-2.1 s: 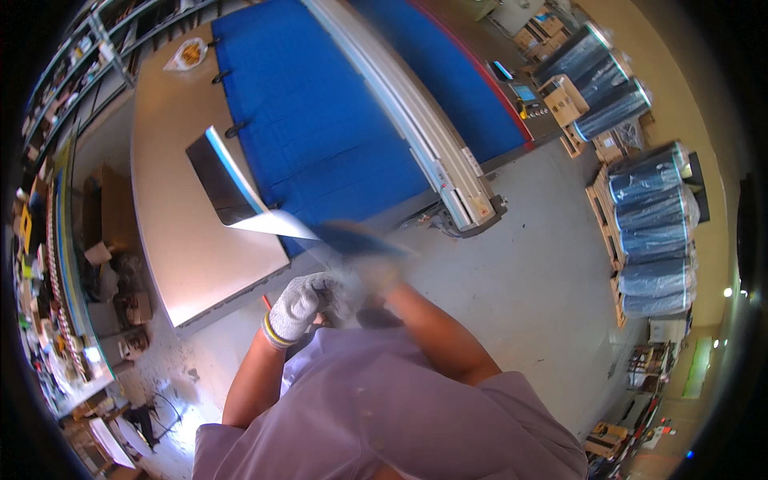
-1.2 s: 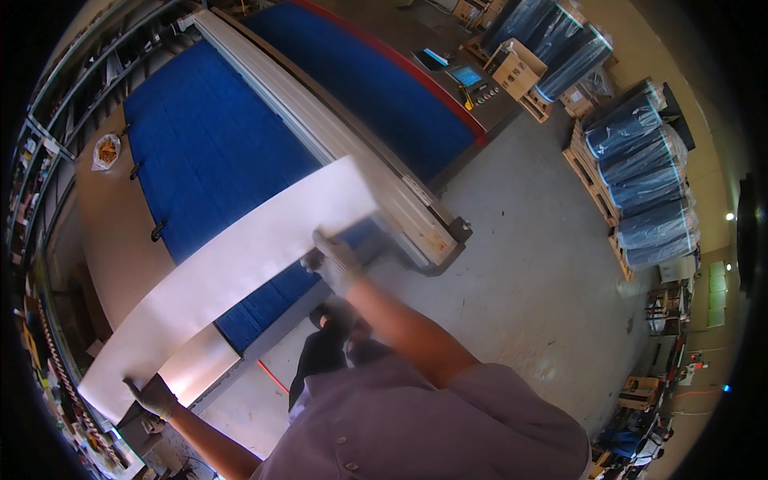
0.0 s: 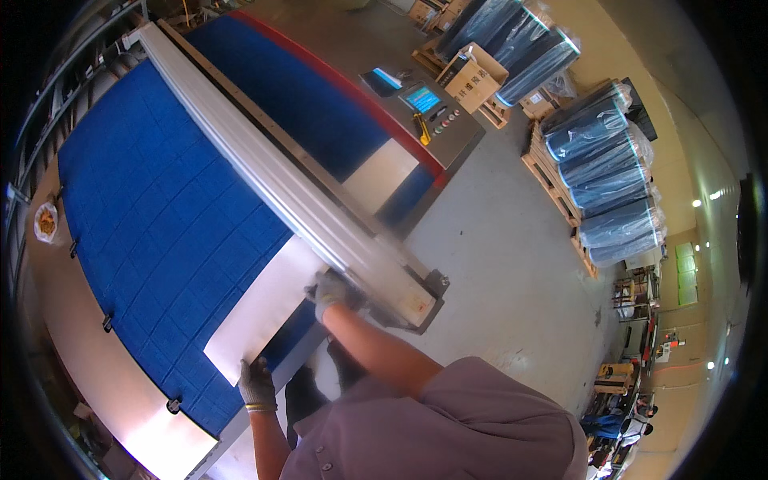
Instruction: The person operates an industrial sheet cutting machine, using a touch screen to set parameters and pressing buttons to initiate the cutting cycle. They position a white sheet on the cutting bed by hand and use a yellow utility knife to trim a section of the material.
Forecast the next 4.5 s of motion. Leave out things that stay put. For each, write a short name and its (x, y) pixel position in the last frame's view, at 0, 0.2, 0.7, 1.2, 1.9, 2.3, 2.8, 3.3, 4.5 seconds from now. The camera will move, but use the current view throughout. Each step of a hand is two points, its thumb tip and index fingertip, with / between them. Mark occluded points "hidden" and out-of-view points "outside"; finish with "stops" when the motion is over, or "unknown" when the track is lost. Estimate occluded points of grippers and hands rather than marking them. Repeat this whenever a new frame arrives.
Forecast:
long white sheet strip: (300, 254) (311, 245) (326, 240) (322, 258) (375, 202) (365, 208) (345, 251) (300, 262) (281, 284)
left hand: (237, 364)/(246, 358) (240, 355)/(247, 347) (229, 362)/(237, 355) (259, 350)/(264, 353) (301, 285)/(283, 288) (295, 305)/(276, 310) (271, 375)/(270, 374) (235, 384)/(245, 383) (242, 364)/(238, 357)
right hand: (310, 274)/(310, 278) (299, 297)/(299, 301) (399, 287)/(388, 290) (481, 311)/(479, 312) (486, 207)/(484, 204) (451, 193)/(446, 191) (430, 185)/(423, 181) (250, 327)/(230, 314) (236, 329)/(217, 317)

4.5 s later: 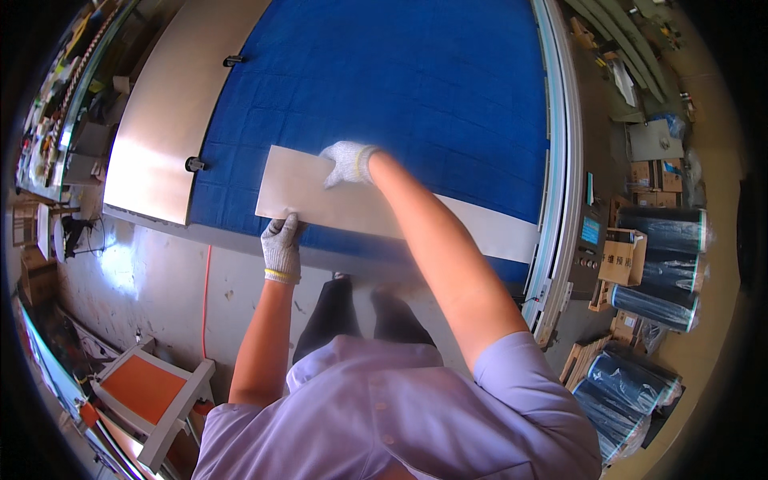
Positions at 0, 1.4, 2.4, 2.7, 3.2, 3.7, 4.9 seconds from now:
long white sheet strip: (390, 210) (444, 233) (404, 215) (407, 217) (415, 215) (437, 205) (430, 204)
yellow utility knife: (576, 254) (576, 254) (576, 254) (576, 254) (576, 254) (576, 254) (575, 236)
left hand: (292, 214)/(295, 207) (334, 130)/(365, 122) (282, 232)/(282, 222) (307, 222)/(311, 220) (298, 216)/(302, 216) (320, 226)/(318, 229) (457, 237)/(460, 200)
right hand: (324, 191)/(320, 167) (542, 293)/(545, 287) (509, 253)/(504, 253) (514, 254)/(508, 256) (497, 252)/(492, 262) (575, 279)/(571, 282) (555, 258)/(562, 245)

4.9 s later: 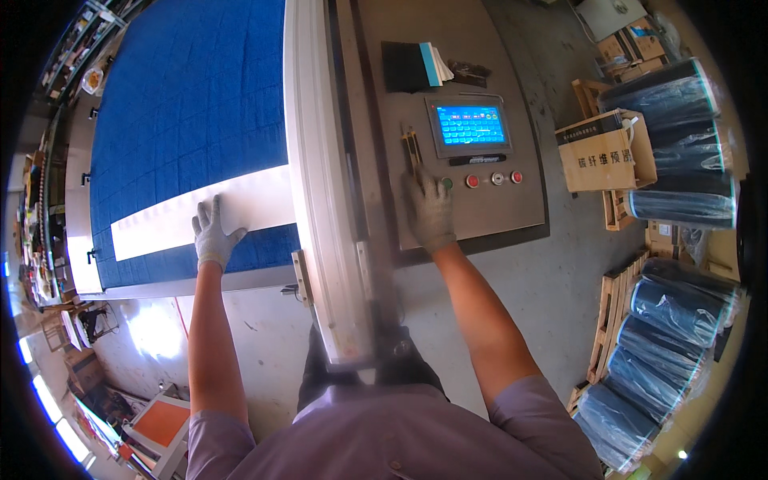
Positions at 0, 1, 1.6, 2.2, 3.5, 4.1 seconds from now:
left hand: (240, 232)/(216, 194) (240, 234)/(217, 190) (241, 233)/(217, 189) (241, 234)/(217, 191) (227, 236)/(210, 195) (225, 236)/(208, 196)
right hand: (414, 200)/(411, 176) (419, 167)/(423, 155) (438, 196)/(448, 183) (444, 189)/(466, 179) stops

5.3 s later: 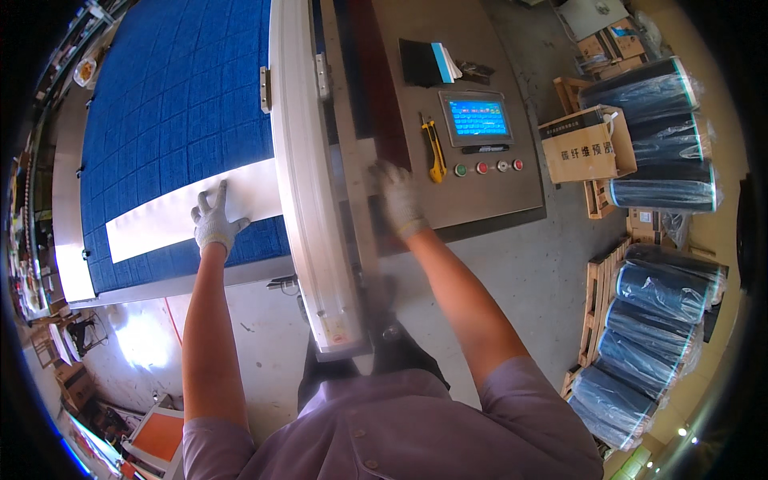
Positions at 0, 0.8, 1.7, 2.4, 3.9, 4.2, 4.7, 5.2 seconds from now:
long white sheet strip: (240, 194) (245, 193) (244, 193) (243, 192) (232, 198) (233, 197) (232, 200) (220, 191)
left hand: (244, 224)/(223, 183) (244, 224)/(223, 183) (242, 224)/(222, 184) (238, 222)/(221, 182) (229, 216)/(228, 178) (224, 221)/(216, 183) (214, 232)/(203, 188) (191, 221)/(175, 190)
right hand: (385, 186)/(376, 169) (376, 189)/(374, 170) (376, 185)/(372, 172) (372, 184)/(369, 172) (358, 178)/(350, 152) (334, 166)/(334, 151) (331, 166)/(330, 148) (315, 163)/(321, 156)

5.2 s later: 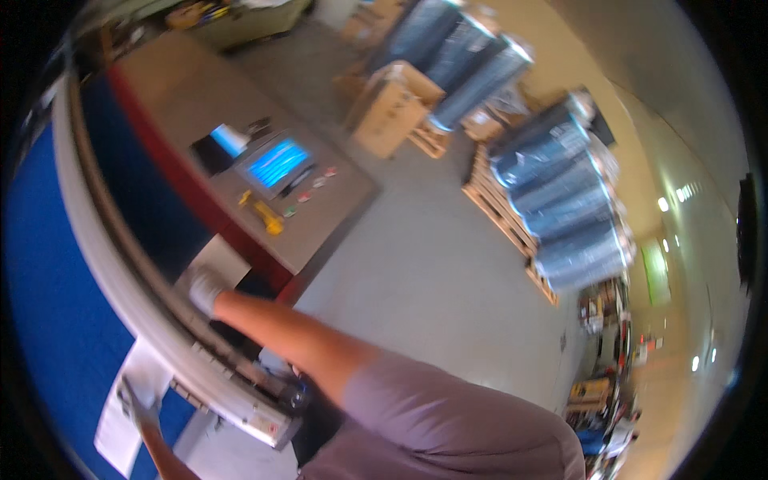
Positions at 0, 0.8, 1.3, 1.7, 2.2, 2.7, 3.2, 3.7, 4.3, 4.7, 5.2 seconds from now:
long white sheet strip: (151, 354) (156, 361) (155, 361) (150, 367) (144, 364) (149, 373) (180, 305) (180, 308) (170, 310) (146, 368) (151, 372)
left hand: (149, 396)/(119, 377) (162, 376)/(134, 361) (159, 357)/(135, 349) (151, 357)/(133, 355) (149, 372)/(130, 358) (167, 395)/(131, 370) (153, 389)/(129, 361) (156, 386)/(125, 360) (130, 416)/(107, 402) (140, 427)/(107, 406) (147, 427)/(113, 406)
right hand: (200, 285)/(200, 276) (201, 281)/(195, 267) (199, 282)/(194, 267) (200, 280)/(196, 267) (210, 271)/(209, 258) (203, 282)/(195, 266) (181, 304)/(183, 301) (180, 306)/(174, 290) (176, 308)/(171, 291) (190, 313)/(186, 299) (199, 303)/(185, 286)

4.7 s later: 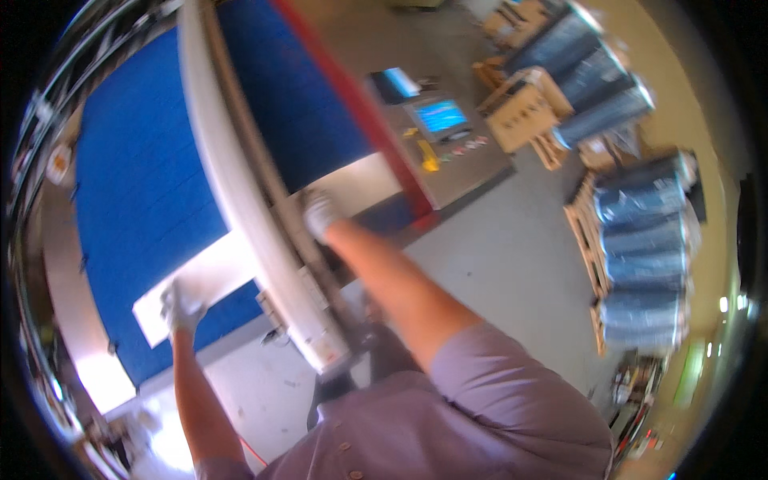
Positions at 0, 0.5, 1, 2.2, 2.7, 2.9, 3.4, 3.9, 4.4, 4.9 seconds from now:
long white sheet strip: (240, 254) (246, 258) (248, 254) (224, 270) (228, 268) (227, 265) (232, 258) (239, 241) (226, 269) (221, 272)
left hand: (199, 311)/(172, 282) (212, 312)/(181, 282) (212, 312)/(180, 281) (214, 309)/(184, 278) (215, 305)/(180, 279) (216, 307)/(180, 279) (213, 308)/(182, 278) (218, 300)/(185, 272) (214, 311)/(181, 278) (213, 312)/(182, 279)
right hand: (312, 213)/(311, 200) (327, 206)/(316, 188) (323, 212)/(309, 191) (303, 224)/(285, 205) (287, 205)/(283, 209) (292, 204)/(289, 203) (291, 200)/(291, 197) (299, 202)/(294, 200) (299, 223)/(284, 208) (299, 229)/(288, 211)

